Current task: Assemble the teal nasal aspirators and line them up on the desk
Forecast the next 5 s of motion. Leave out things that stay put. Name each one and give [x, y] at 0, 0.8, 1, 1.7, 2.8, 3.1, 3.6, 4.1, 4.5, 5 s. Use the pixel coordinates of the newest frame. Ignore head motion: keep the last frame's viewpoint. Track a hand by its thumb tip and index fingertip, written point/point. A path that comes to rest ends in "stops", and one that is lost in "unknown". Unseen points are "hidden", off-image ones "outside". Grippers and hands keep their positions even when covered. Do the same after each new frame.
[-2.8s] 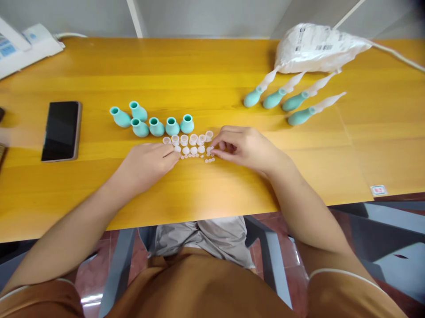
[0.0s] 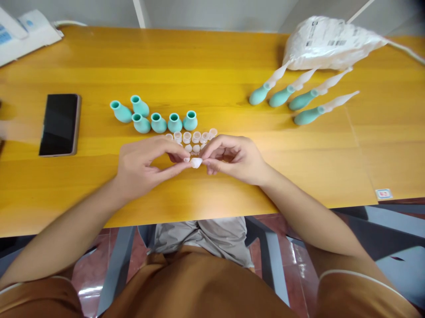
white pointed nozzle tip: [197, 163] [196, 162] [196, 161] [194, 162] [198, 157] [200, 157] [197, 160] [196, 171] [197, 172] [212, 156]
left hand: [193, 162]/[190, 162] [194, 160]/[191, 163] [193, 158]/[188, 161] [194, 168]/[193, 168] [196, 161]/[191, 160] [196, 161]/[191, 161] [199, 167]/[188, 162] [201, 180]/[185, 171] [200, 184]/[185, 173] [200, 177]/[187, 170]
right hand: [200, 166]/[204, 162] [201, 165]/[204, 161] [201, 164]/[204, 160] [198, 166]/[202, 162] [201, 164]/[204, 159] [201, 163]/[205, 159] [200, 164]/[204, 161] [199, 174]/[201, 172] [200, 173]/[202, 171] [215, 155]/[217, 151]

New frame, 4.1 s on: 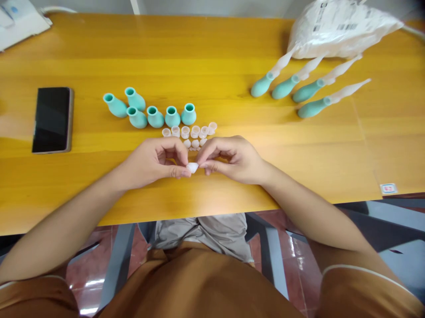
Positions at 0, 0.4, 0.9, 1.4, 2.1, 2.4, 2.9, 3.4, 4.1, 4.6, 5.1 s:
white pointed nozzle tip: [193, 167] [194, 168] [209, 149] [231, 123] [223, 130] [224, 134] [224, 134] [224, 134] hidden hidden hidden
translucent connector tube: [212, 128] [212, 128] [212, 128] [212, 128] [212, 128] [212, 128] [213, 129] [223, 123] [198, 158] [197, 159] [198, 163]
tiny translucent valve: hidden hidden hidden hidden hidden hidden hidden [184, 156] [193, 162] [194, 162] hidden
left hand: [199, 176]/[183, 167] [198, 181]/[183, 169] [198, 173]/[185, 166] [193, 168]/[183, 165] [182, 151]/[176, 153] [182, 149]/[174, 152] [183, 149]/[177, 156] [185, 154]/[180, 156] [196, 159]/[192, 163] [195, 161]/[192, 162] [199, 171]/[194, 169]
right hand: [198, 170]/[200, 168] [198, 169]/[200, 167] [214, 150]/[216, 146] [231, 127]/[235, 125] [229, 130]/[225, 132] [226, 131]/[222, 125] [214, 130]/[204, 130] [217, 129]/[220, 126] [197, 165]/[201, 156] [195, 167]/[200, 156] [197, 173]/[197, 163]

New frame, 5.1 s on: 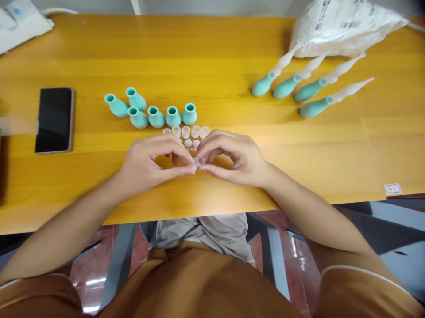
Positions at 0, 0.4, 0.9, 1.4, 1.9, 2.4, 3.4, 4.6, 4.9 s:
white pointed nozzle tip: hidden hidden hidden hidden hidden [227, 137] [206, 151] [201, 158] [202, 159]
translucent connector tube: [199, 163] [199, 162] [199, 162] [198, 161] [186, 159] [179, 154] [189, 153] [188, 158] [189, 159]
left hand: [200, 171]/[195, 169] [198, 171]/[195, 170] [198, 168]/[194, 169] [199, 172]/[196, 164] [189, 162]/[195, 161] [192, 158]/[189, 154] [194, 162]/[190, 152] [196, 165]/[189, 159] [196, 167]/[191, 162]
right hand: [198, 173]/[197, 163] [198, 169]/[195, 164] [199, 169]/[196, 164] [200, 171]/[200, 162] [213, 145]/[213, 143] [226, 142]/[224, 138] [207, 161]/[209, 153] [204, 167]/[207, 165] [204, 168]/[208, 166]

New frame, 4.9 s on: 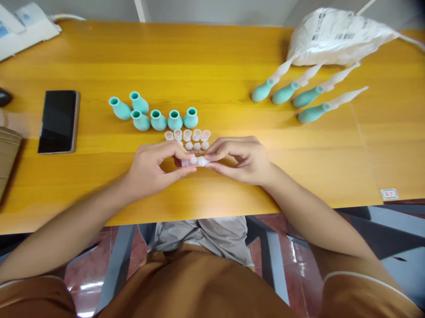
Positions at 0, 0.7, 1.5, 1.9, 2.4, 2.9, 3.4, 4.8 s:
white pointed nozzle tip: [203, 162] [208, 162] [254, 111] [253, 112] [249, 112] [227, 139] [224, 144] [221, 145]
translucent connector tube: [190, 162] [191, 164] [240, 112] [239, 114] [236, 113] [210, 136] [206, 144] [206, 146]
teal bulb: [121, 110] [121, 110] [121, 109] [121, 109] [108, 90] [177, 144] [180, 142] [183, 148]
left hand: [198, 169]/[192, 164] [198, 173]/[197, 165] [150, 122]/[149, 106] [129, 115]/[122, 98] [124, 109]/[96, 89] [180, 149]/[175, 129] [183, 149]/[178, 126] [189, 156]/[192, 140]
right hand: [205, 170]/[209, 168] [203, 174]/[203, 161] [256, 117]/[244, 113] [256, 116]/[243, 114] [252, 117]/[242, 115] [219, 150]/[221, 135] [214, 155]/[214, 142] [220, 150]/[212, 151]

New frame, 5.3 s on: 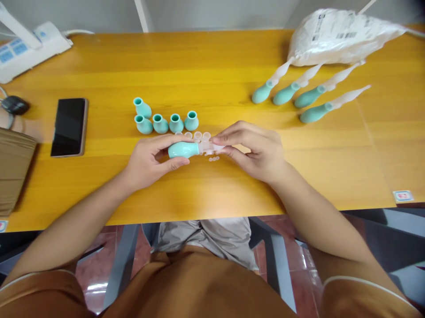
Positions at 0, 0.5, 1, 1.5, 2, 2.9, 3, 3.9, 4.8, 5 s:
white pointed nozzle tip: [220, 147] [220, 147] [220, 147] [219, 147] [219, 148] [231, 140] [248, 127] [312, 91] [313, 93] [309, 95]
translucent connector tube: [207, 148] [207, 149] [207, 150] [207, 150] [206, 150] [214, 148] [234, 137] [301, 100] stops
teal bulb: [183, 150] [184, 153] [185, 154] [185, 155] [185, 155] [193, 159] [215, 148] [285, 112] stops
left hand: [193, 163]/[193, 141] [192, 167]/[194, 143] [192, 167]/[193, 145] [192, 167]/[195, 146] [192, 166]/[193, 145] [197, 175]/[204, 146] [194, 176]/[203, 142] [181, 160]/[198, 151] [181, 161]/[194, 153] [180, 160]/[193, 154]
right hand: [217, 154]/[210, 149] [216, 155]/[209, 147] [215, 155]/[207, 147] [213, 154]/[207, 148] [213, 153]/[208, 148] [224, 149]/[217, 143] [241, 132]/[230, 130] [318, 87]/[304, 86] [321, 86]/[309, 83] [313, 91]/[309, 85]

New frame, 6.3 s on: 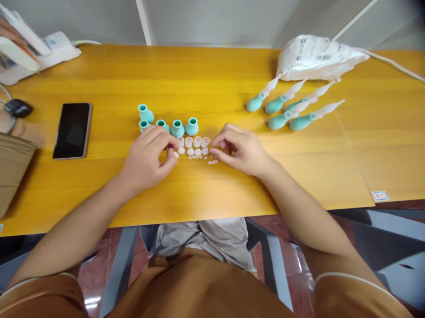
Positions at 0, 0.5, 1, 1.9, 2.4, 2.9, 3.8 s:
white pointed nozzle tip: [176, 155] [176, 155] [175, 156] [182, 158] [193, 162] [198, 168] [199, 167]
tiny translucent valve: [216, 157] [216, 157] [216, 157] [215, 157] [211, 160] [206, 167] hidden
left hand: [170, 147]/[176, 152] [169, 154]/[174, 152] [170, 156]/[171, 157] [179, 160]/[182, 159] [194, 167]/[193, 163] [201, 174]/[196, 166] [208, 173]/[197, 167]
right hand: [210, 151]/[214, 150] [218, 146]/[214, 148] [219, 145]/[215, 147] [219, 157]/[217, 160] [211, 163]/[211, 163] [205, 173]/[206, 170] [202, 173]/[200, 167]

